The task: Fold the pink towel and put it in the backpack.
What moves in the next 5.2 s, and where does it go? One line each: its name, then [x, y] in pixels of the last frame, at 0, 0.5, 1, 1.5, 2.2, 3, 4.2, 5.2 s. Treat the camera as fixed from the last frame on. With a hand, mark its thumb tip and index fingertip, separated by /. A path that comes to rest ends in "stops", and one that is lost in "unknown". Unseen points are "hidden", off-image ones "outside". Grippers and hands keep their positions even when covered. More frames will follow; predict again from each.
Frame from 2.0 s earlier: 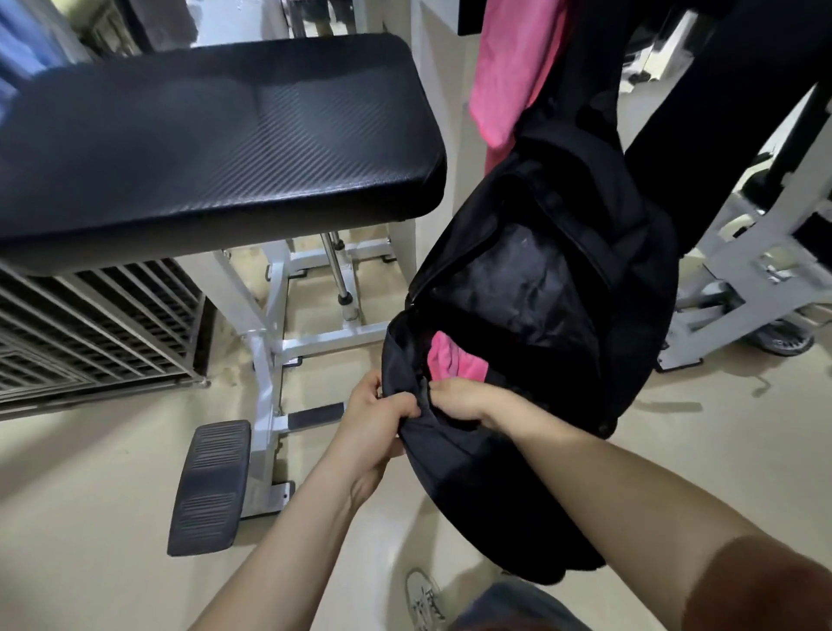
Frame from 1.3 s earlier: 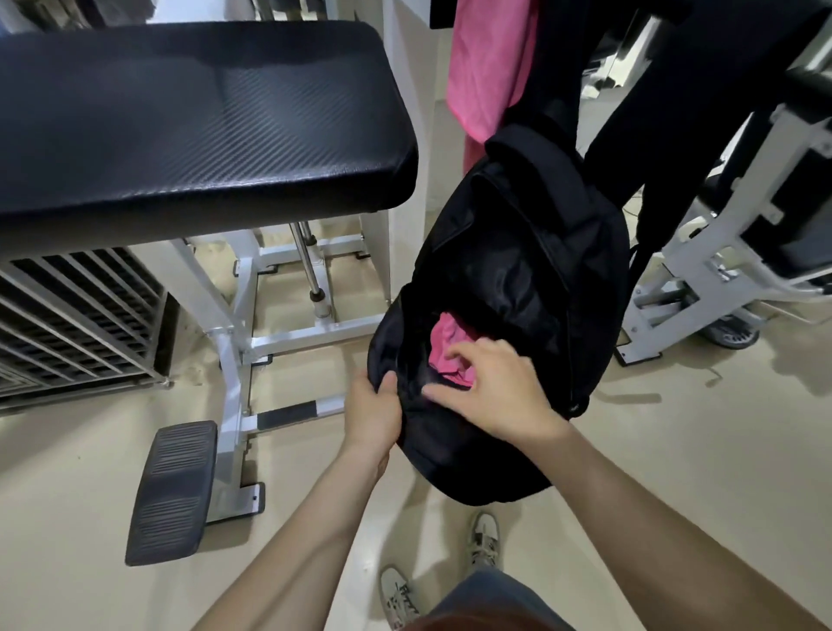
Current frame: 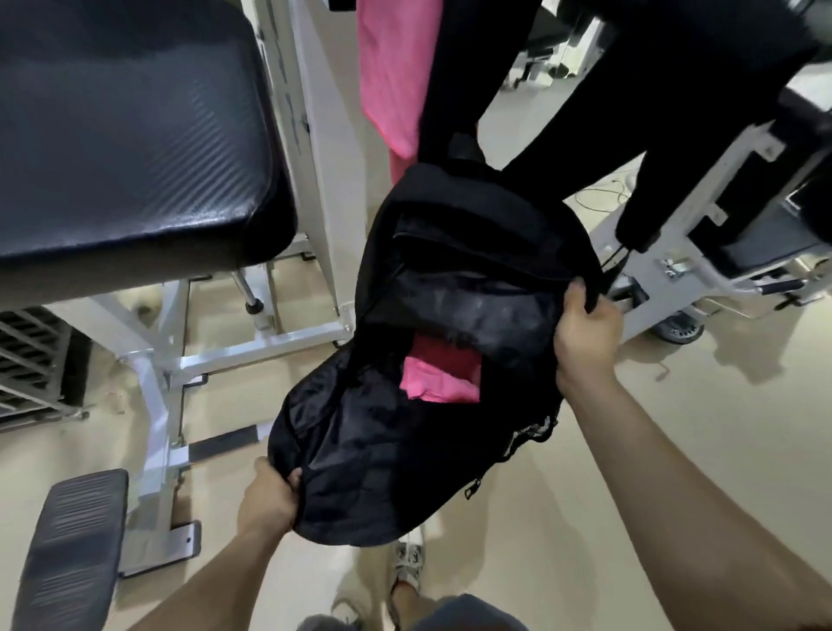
black backpack: [449, 345] [448, 344] [435, 339] [409, 344] stops
pink towel: [398, 75] [398, 75] [398, 75] [398, 75] outside outside outside outside
left hand: [297, 471]/[276, 476] [330, 448]/[314, 427] [285, 406]/[329, 396] [206, 94]/[264, 67] [385, 27]/[388, 59] outside unknown
right hand: [586, 279]/[566, 285] [549, 309]/[537, 318] [450, 340]/[480, 387] [313, 47]/outside outside unknown

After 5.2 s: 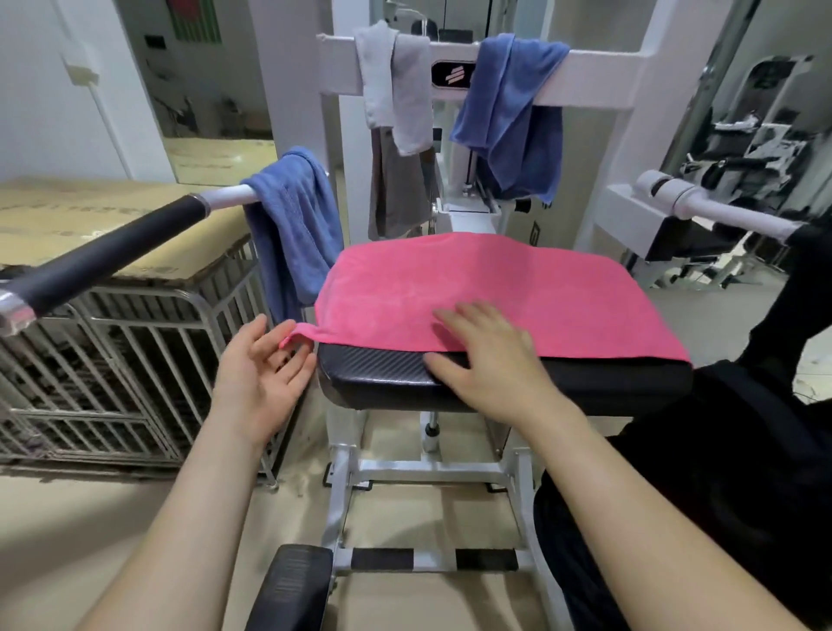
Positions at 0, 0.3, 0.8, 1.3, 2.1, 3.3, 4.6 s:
pink towel: [494, 297] [488, 298] [467, 313] [508, 304] [557, 310] [701, 382] [524, 308]
left hand: [279, 324]/[297, 322] [286, 329]/[279, 306] [233, 308]/[232, 280] [597, 349]/[602, 335] [600, 392]/[626, 366] [688, 258]/[703, 247] [268, 104]/[222, 136]
right hand: [429, 353]/[433, 310] [328, 350]/[323, 315] [297, 368]/[274, 353] [591, 366]/[589, 332] [656, 401]/[648, 378] [676, 264]/[713, 253] [762, 73]/[758, 87]

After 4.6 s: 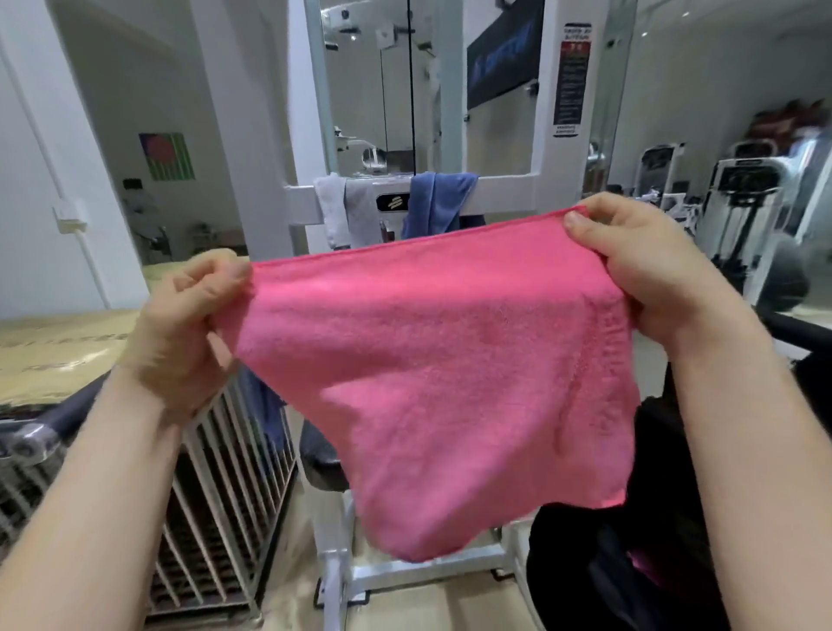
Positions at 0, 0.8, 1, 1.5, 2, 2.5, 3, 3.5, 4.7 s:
pink towel: [449, 377] [422, 409] [412, 398] [414, 377] [406, 381] [405, 385] [402, 386] [405, 407] [399, 376]
left hand: [262, 273]/[236, 298] [345, 312]/[339, 315] [332, 310]/[329, 305] [387, 432]/[383, 422] [312, 431]/[329, 419] [313, 450]/[328, 432] [320, 462]/[320, 442] [327, 447]/[326, 456] [321, 337]/[317, 372]
right hand: [560, 217]/[556, 227] [483, 307]/[490, 312] [469, 304]/[475, 306] [450, 432]/[442, 417] [508, 408]/[491, 402] [501, 442]/[490, 435] [492, 428]/[487, 428] [504, 443]/[498, 443] [448, 330]/[457, 337]

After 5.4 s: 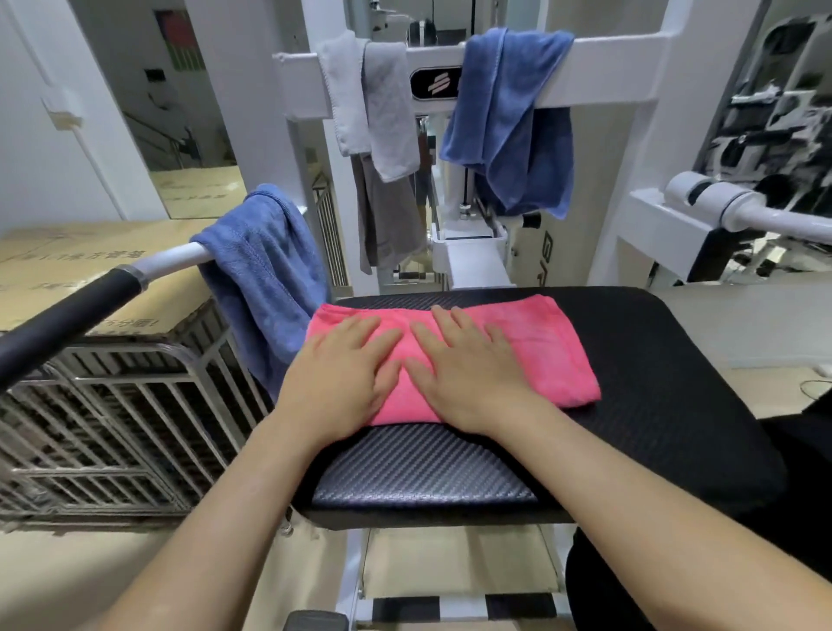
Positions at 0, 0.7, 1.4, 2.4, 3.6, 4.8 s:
pink towel: [449, 358] [428, 385] [479, 424] [480, 425] [484, 439] outside
left hand: [400, 355]/[396, 325] [343, 433]/[336, 412] [413, 505]/[438, 464] [457, 453]/[440, 365] [442, 388]/[424, 369] outside
right hand: [404, 351]/[412, 313] [529, 381]/[554, 315] [497, 539]/[457, 471] [535, 365]/[532, 365] [514, 376]/[500, 331] outside/[675, 604]

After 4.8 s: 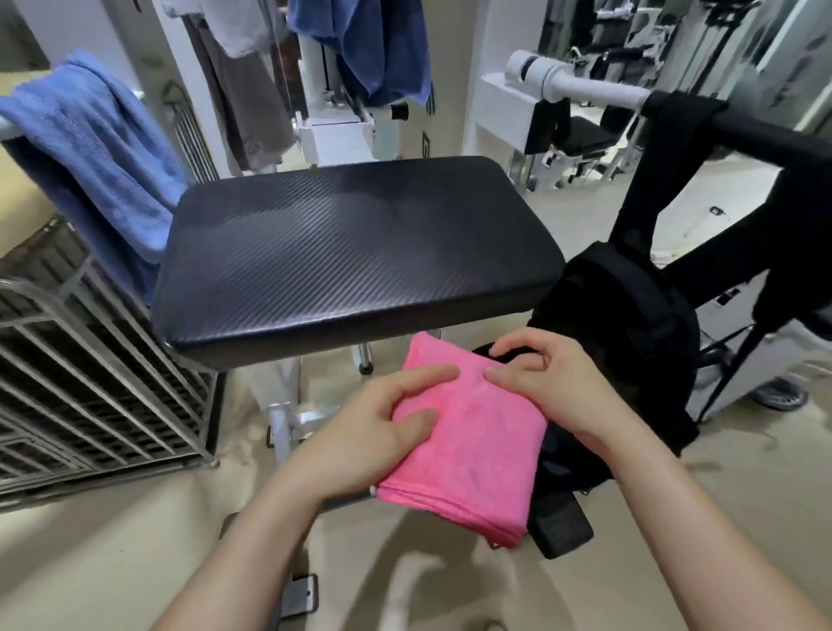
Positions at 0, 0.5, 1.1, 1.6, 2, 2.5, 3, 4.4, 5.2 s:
black backpack: [611, 358] [611, 358] [594, 363] [602, 383] [599, 391] [573, 375] [580, 396] [565, 367] [550, 382]
pink towel: [465, 442] [651, 389] [641, 351] [600, 405] [555, 402] [597, 370] stops
left hand: [435, 410]/[463, 369] [576, 426]/[576, 365] [517, 425]/[504, 420] [579, 450]/[594, 468] [536, 475]/[552, 485] [499, 449]/[493, 446] [527, 499]/[526, 495] [467, 451]/[464, 429] [472, 468]/[470, 455]
right hand: [483, 371]/[489, 359] [575, 451]/[545, 403] [610, 395]/[605, 393] [576, 446]/[576, 444] [523, 454]/[523, 446] [617, 397]/[609, 354] [510, 476]/[509, 475] [573, 374]/[593, 355] [600, 360]/[600, 337]

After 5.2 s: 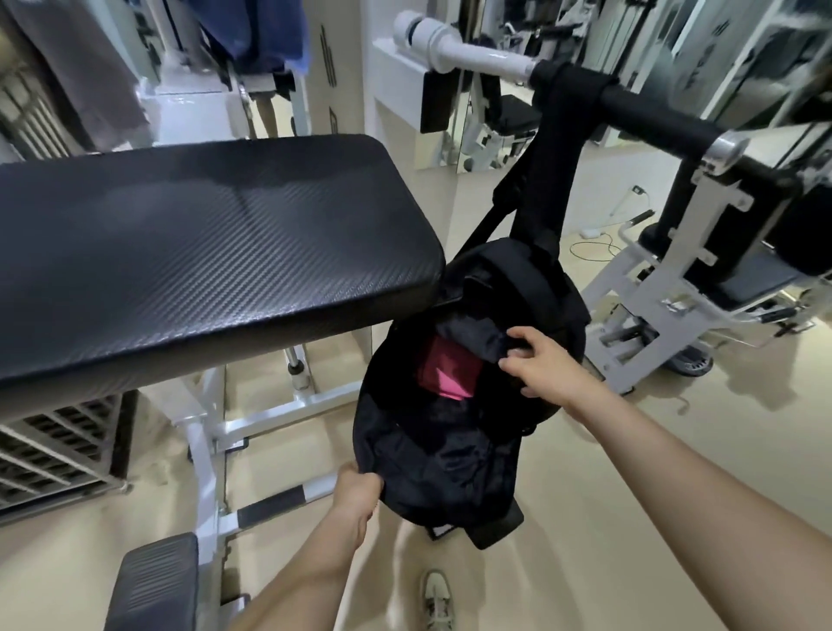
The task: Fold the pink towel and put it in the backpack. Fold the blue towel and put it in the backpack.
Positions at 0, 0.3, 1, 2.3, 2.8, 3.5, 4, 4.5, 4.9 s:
black backpack: [468, 377] [476, 351] stops
blue towel: [254, 32] [254, 32] [254, 32] outside outside [251, 324] outside [73, 584] [133, 362]
left hand: [376, 484]/[375, 469] [396, 442]/[419, 420] [362, 123]/[391, 106] outside [231, 154]/[252, 146] [45, 256]/[46, 280] unknown
right hand: [500, 359]/[503, 333] [506, 305]/[495, 280] [427, 103]/[422, 50] [190, 3]/[164, 7] [183, 3]/[197, 7] [246, 301]/[204, 289] outside [248, 379]/[278, 376] [297, 194]/[299, 203]

